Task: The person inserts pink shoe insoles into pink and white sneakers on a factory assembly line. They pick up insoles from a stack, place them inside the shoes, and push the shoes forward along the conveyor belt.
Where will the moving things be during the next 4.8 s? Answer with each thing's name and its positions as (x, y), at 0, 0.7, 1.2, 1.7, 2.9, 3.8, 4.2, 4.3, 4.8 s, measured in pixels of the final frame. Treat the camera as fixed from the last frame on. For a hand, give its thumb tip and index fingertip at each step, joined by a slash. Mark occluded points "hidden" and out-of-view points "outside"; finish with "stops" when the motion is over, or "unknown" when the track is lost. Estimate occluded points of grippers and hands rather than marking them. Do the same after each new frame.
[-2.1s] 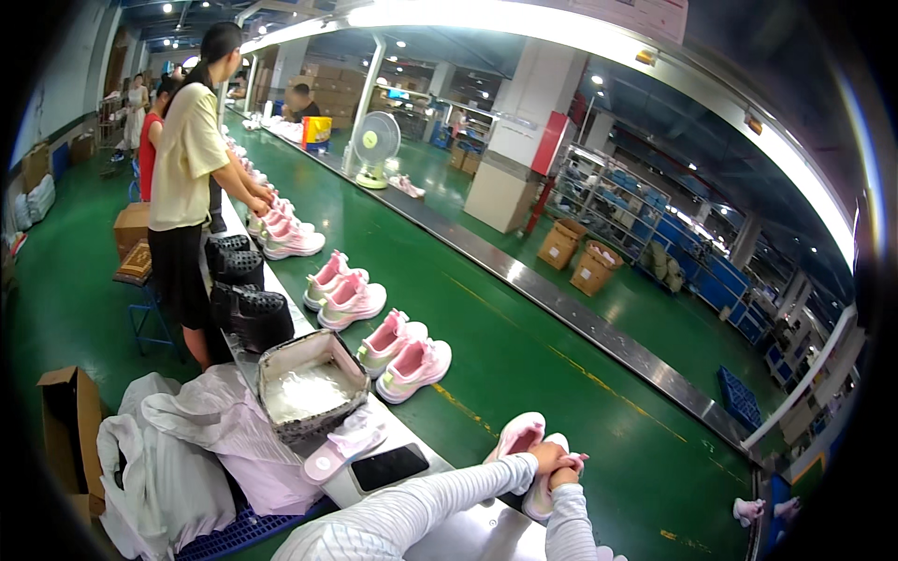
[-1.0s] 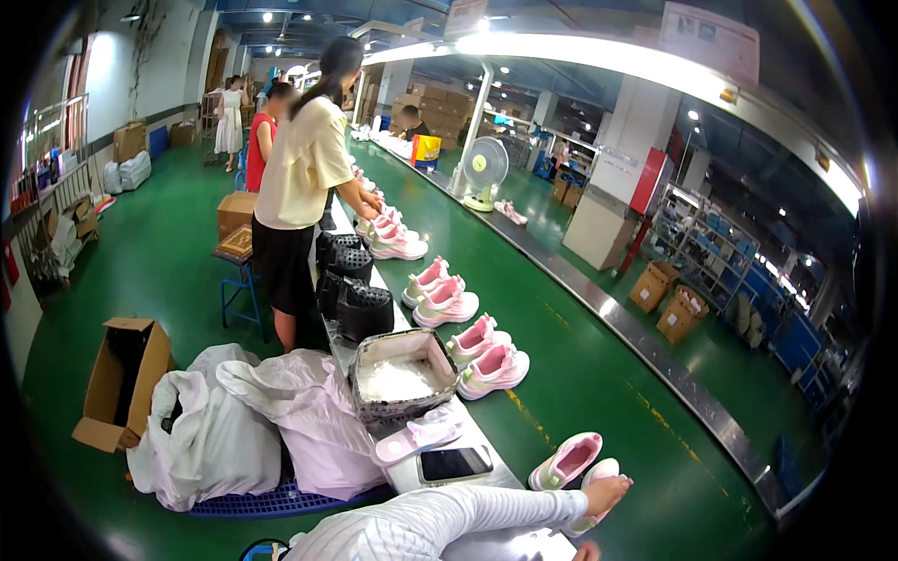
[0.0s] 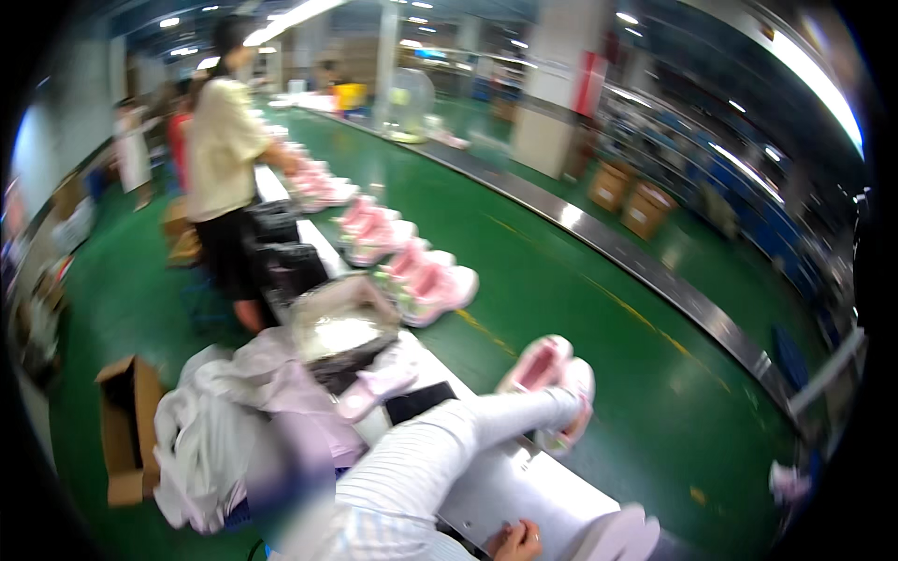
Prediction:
pink and white sneaker: hidden hidden hidden hidden (677, 454) (629, 446) (630, 449) (632, 448) (623, 445)
pale pink insole: (606, 537) (606, 537) (606, 537) (606, 537) (606, 537) (633, 542) (636, 455) (631, 448) hidden
left hand: (588, 409)/(585, 406) (595, 528)/outside (449, 526)/(423, 532) (383, 508)/(355, 534) (603, 485)/(619, 448) (646, 425)/(639, 422) (645, 423)/(637, 423) (642, 424)/(636, 422) (625, 423)/(626, 421)
right hand: (514, 530)/(517, 524) outside outside outside/(578, 559) (665, 479)/(668, 474) (622, 550)/(645, 540) (641, 469)/(641, 471) (632, 457)/(632, 460) (610, 422)/(617, 413)

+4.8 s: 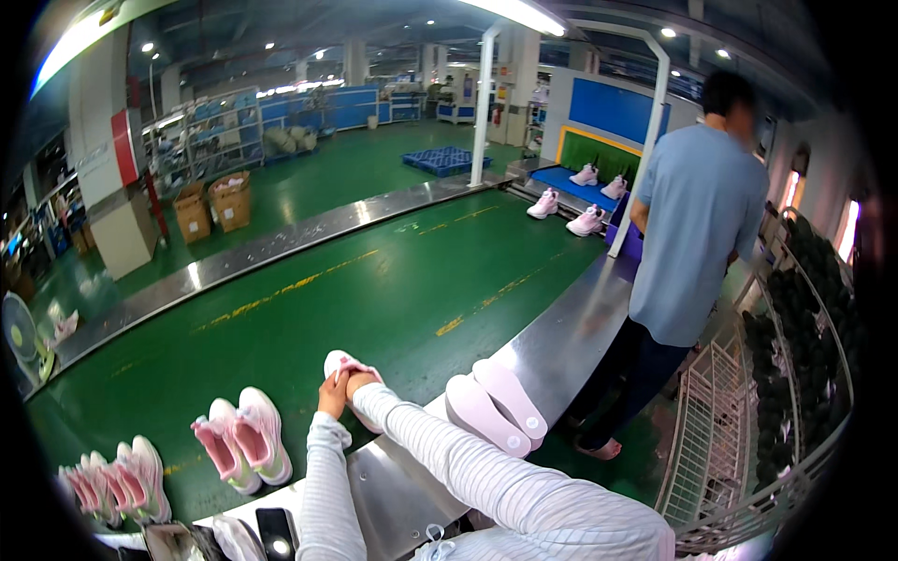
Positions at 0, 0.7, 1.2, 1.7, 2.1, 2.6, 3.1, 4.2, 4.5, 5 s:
pink and white sneaker: hidden hidden hidden hidden hidden hidden (543, 246) (497, 272) (436, 330) (406, 351)
left hand: (342, 375)/(344, 370) (355, 390)/(351, 385) (338, 403)/(332, 395) (342, 426)/(341, 422) (334, 414)/(328, 407) (327, 369)/(334, 372) (352, 414)/(324, 390) (301, 444)/(306, 451) outside (328, 473)/(315, 461)
right hand: (338, 384)/(334, 372) (465, 421)/(474, 396) (462, 423)/(472, 397) (466, 419)/(476, 393) (472, 412)/(481, 387) (513, 402)/(513, 388) (562, 289)/(555, 291) (504, 282)/(507, 275) (449, 343)/(451, 334) (515, 355)/(517, 330)

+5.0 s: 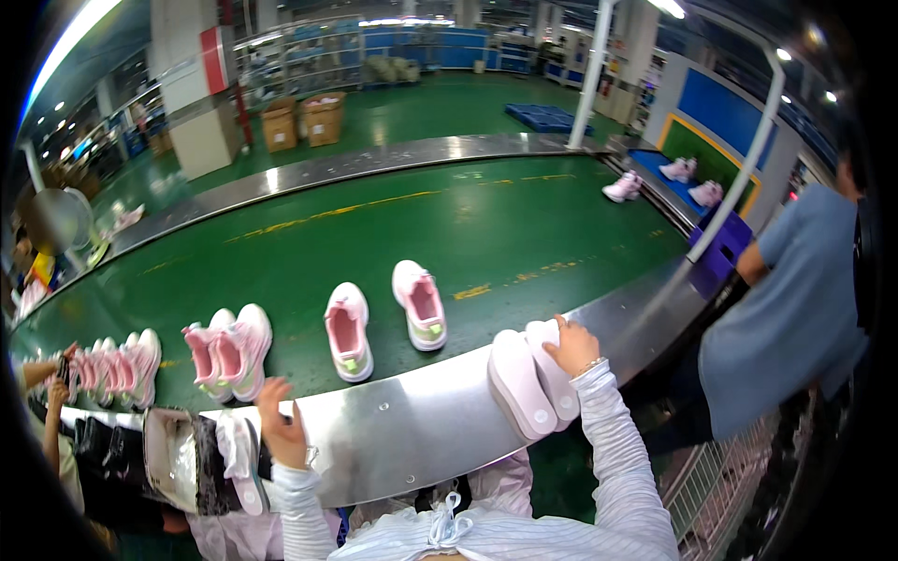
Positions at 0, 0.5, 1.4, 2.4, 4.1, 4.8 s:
pink and white sneaker: (420, 304) (404, 309) (386, 327) (379, 313) (359, 332) (337, 331)
pink and white sneaker: hidden hidden hidden hidden (690, 236) (593, 232)
pale pink insole: (556, 369) (550, 362) (387, 320) hidden hidden hidden
left hand: (295, 403)/(287, 387) (424, 329)/(408, 324) (376, 301)/(372, 303) (369, 303)/(364, 306) (338, 362)/(334, 338) (396, 399)/(379, 376)
right hand: (541, 345)/(554, 318) (544, 383)/(559, 345) (382, 314)/(397, 318) (362, 316)/(366, 308) (540, 370)/(552, 346) (602, 249)/(604, 247)

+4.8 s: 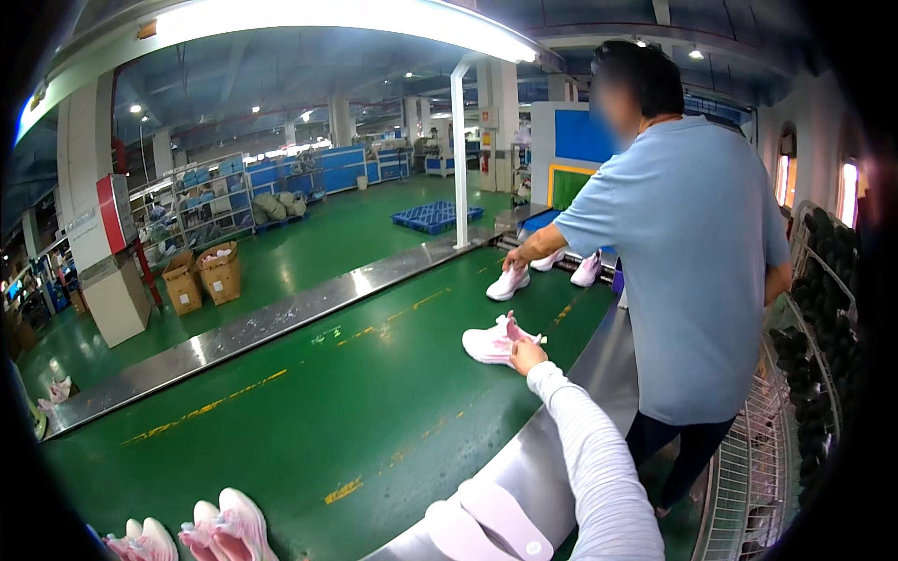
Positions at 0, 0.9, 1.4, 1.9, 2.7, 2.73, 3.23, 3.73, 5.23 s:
pink and white sneaker: (498, 344) (344, 494) (347, 495) (348, 494) (333, 491) (332, 491) (348, 495) (333, 487) (344, 485)
pale pink insole: (464, 536) (464, 536) (477, 518) (363, 490) hidden hidden hidden hidden hidden
left hand: outside/(311, 560) (373, 525)/(357, 512) (346, 484)/(326, 479) (327, 463)/(328, 466) (325, 488)/(325, 476) (326, 488)/(325, 475) (320, 466)/(307, 455) (325, 478)/(324, 469) (329, 500)/(330, 496)
right hand: (514, 357)/(516, 354) (426, 536)/(423, 507) (486, 543)/(486, 508) (380, 499)/(385, 494) (324, 492)/(323, 478) (325, 491)/(325, 478) (387, 510)/(382, 496) (487, 506)/(497, 480) (520, 486)/(527, 462)

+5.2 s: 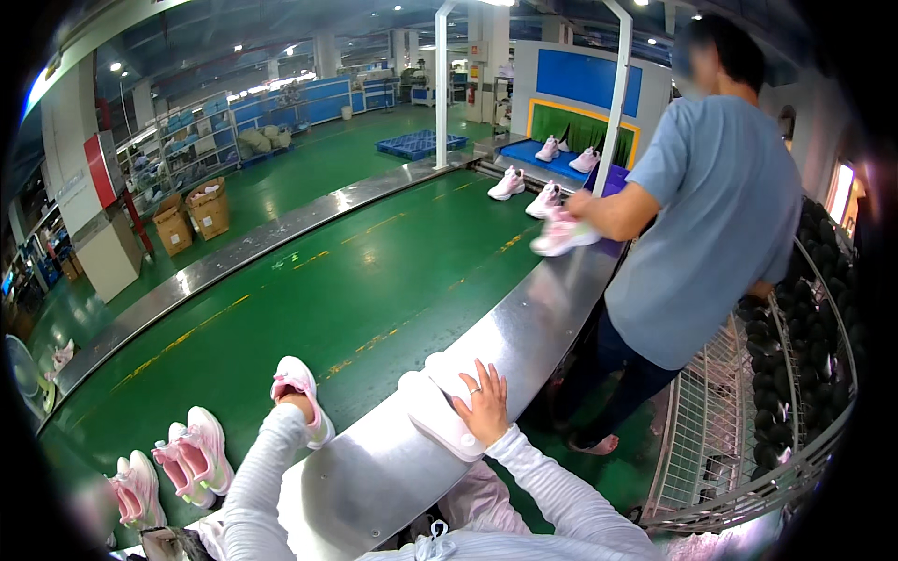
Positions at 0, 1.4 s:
pink and white sneaker: (302, 401) (282, 400)
pink and white sneaker: (564, 234) (346, 348)
left hand: (291, 418)/(292, 415) (333, 459)/(323, 449)
right hand: (456, 402)/(463, 378) (369, 394)/(357, 376)

